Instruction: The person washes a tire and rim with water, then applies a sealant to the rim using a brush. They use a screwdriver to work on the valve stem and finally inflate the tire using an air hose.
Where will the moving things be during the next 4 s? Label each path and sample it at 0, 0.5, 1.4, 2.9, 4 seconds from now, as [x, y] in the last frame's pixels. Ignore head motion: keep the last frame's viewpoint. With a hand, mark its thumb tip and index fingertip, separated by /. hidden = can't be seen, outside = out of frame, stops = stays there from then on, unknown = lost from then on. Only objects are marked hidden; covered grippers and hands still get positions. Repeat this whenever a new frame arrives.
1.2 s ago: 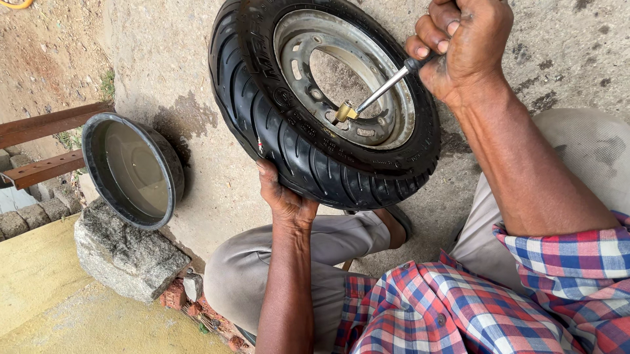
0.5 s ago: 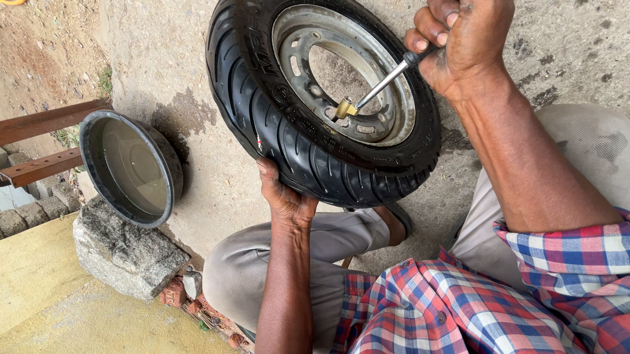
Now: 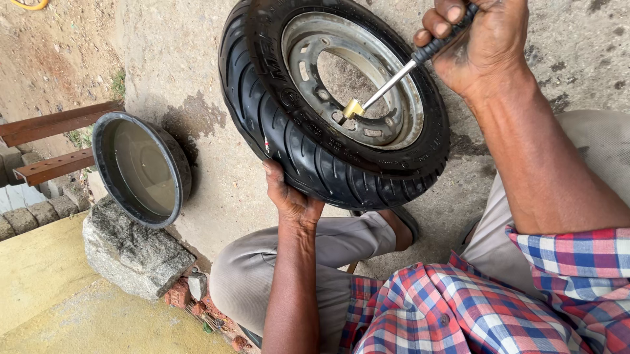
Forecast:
right hand: outside/[466, 7] outside/[468, 29] outside/[466, 36] outside/[461, 31] outside/[459, 28]

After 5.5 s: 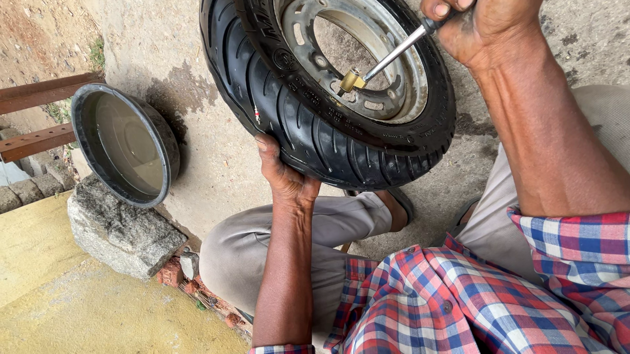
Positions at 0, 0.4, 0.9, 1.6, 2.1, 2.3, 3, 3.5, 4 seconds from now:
black scooter tire on silver rim: [329, 74] [332, 75] [328, 88] [288, 106] [316, 124] [328, 127] [398, 40] [406, 21] [400, 20]
air inflator with brass chuck and yellow hose: hidden [430, 31] [581, 22] [510, 8] stops
small red and white pin: [257, 115] [257, 115] [257, 115] [292, 101] [409, 38] [463, 10] outside hidden hidden
left hand: [262, 143]/[287, 113] [265, 142]/[291, 113] [255, 149]/[288, 119] [278, 153]/[294, 114] [221, 158]/[238, 155] [240, 167]/[264, 164] [319, 115]/[342, 107] [355, 107]/[363, 115] [356, 111]/[362, 117]

